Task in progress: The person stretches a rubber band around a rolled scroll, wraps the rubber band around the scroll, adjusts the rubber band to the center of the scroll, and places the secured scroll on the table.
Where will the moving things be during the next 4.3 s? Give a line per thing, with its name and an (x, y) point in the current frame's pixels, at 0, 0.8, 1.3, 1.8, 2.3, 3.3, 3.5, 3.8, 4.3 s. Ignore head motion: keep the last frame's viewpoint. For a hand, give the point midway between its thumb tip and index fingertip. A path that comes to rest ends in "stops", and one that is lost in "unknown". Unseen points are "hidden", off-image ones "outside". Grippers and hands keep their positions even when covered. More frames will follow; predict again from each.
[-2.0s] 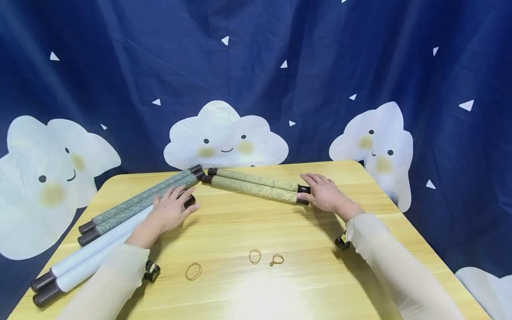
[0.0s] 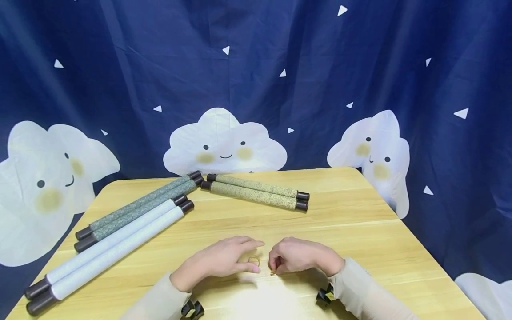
tan rubber band: (273, 269) (257, 245) (254, 238) (252, 239) (252, 239) (256, 235) stops
left hand: (260, 256) (259, 245) (254, 242) (252, 243) (251, 243) (250, 246) (250, 246) (250, 238) (249, 242)
right hand: (275, 273) (258, 250) (249, 240) (249, 243) (251, 243) (261, 231) (261, 233) (254, 238) (260, 232)

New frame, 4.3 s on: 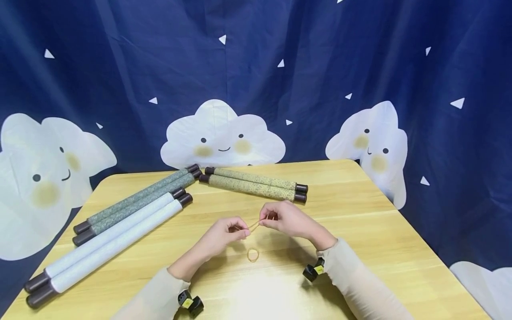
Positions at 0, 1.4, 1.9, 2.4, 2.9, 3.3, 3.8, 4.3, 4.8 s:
tan rubber band: (254, 227) (256, 226) (249, 234) (255, 229) (254, 230) (249, 235) (255, 222) (259, 220) (263, 217)
right hand: (259, 225) (264, 225) (251, 235) (258, 230) (255, 228) (250, 234) (263, 223) (272, 213) (280, 201)

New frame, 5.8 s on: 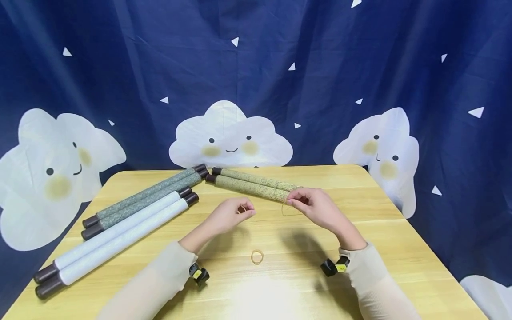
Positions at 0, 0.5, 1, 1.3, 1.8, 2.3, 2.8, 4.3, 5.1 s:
yellow-green patterned scroll: (258, 186) (258, 186) (260, 187) (259, 186) (260, 186) (259, 190) (260, 193) (236, 221) (229, 214)
tan rubber band: (282, 197) (292, 197) (300, 195) (302, 195) (312, 196) (313, 196) (325, 192) (291, 193) (283, 190)
left hand: (254, 214) (264, 195) (280, 189) (287, 191) (295, 196) (293, 201) (296, 196) (277, 215) (268, 199)
right hand: (286, 204) (298, 195) (305, 193) (307, 192) (317, 190) (320, 189) (329, 184) (295, 186) (288, 201)

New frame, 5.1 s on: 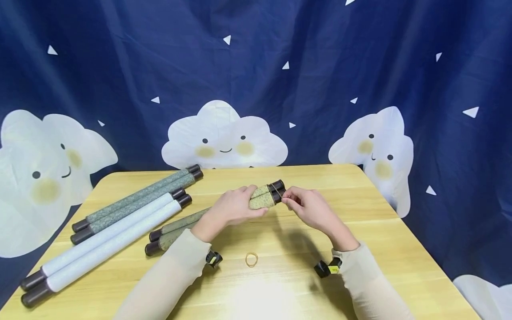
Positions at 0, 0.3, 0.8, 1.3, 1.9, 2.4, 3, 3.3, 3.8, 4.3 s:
yellow-green patterned scroll: (222, 217) (223, 219) (231, 229) (221, 221) (219, 216) (226, 225) (207, 222) (206, 221) (204, 225) (201, 222)
tan rubber band: (277, 191) (271, 197) (273, 201) (255, 206) (266, 205) (269, 202) (260, 200) (257, 204) (256, 207) (255, 196)
left hand: (262, 200) (263, 202) (272, 221) (262, 209) (257, 198) (268, 216) (251, 199) (249, 193) (252, 199) (243, 189)
right hand: (282, 202) (269, 209) (267, 194) (257, 209) (261, 230) (261, 191) (260, 224) (257, 248) (250, 235) (256, 220)

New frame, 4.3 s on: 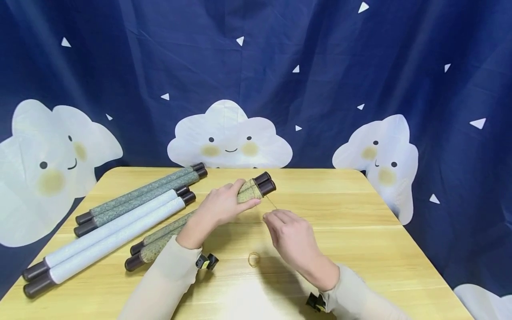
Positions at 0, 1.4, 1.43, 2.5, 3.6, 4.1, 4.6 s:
yellow-green patterned scroll: (206, 220) (211, 220) (211, 220) (213, 222) (221, 216) (218, 214) (214, 211)
tan rubber band: (262, 196) (263, 192) (263, 192) (270, 199) (274, 212) (268, 213) (261, 205)
left hand: (250, 189) (254, 189) (255, 190) (263, 203) (268, 221) (265, 218) (259, 207)
right hand: (262, 220) (276, 219) (278, 219) (280, 204) (279, 209) (270, 206) (276, 201)

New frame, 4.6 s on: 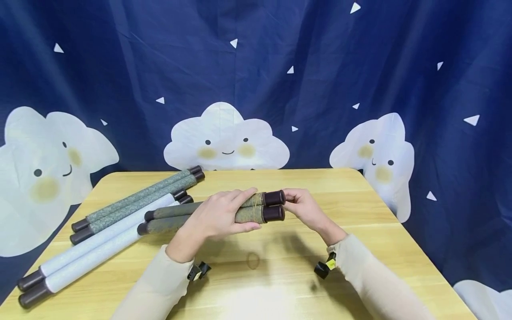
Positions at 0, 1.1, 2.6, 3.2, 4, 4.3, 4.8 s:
yellow-green patterned scroll: (211, 214) (216, 229) (213, 242) (218, 237) (214, 237) (219, 233) (222, 230)
tan rubber band: (258, 207) (264, 207) (266, 222) (267, 219) (263, 222) (264, 218) (264, 216)
left hand: (256, 209) (265, 209) (271, 221) (265, 221) (267, 220) (265, 219) (262, 219)
right hand: (273, 203) (279, 188) (271, 207) (277, 203) (274, 205) (277, 203) (280, 200)

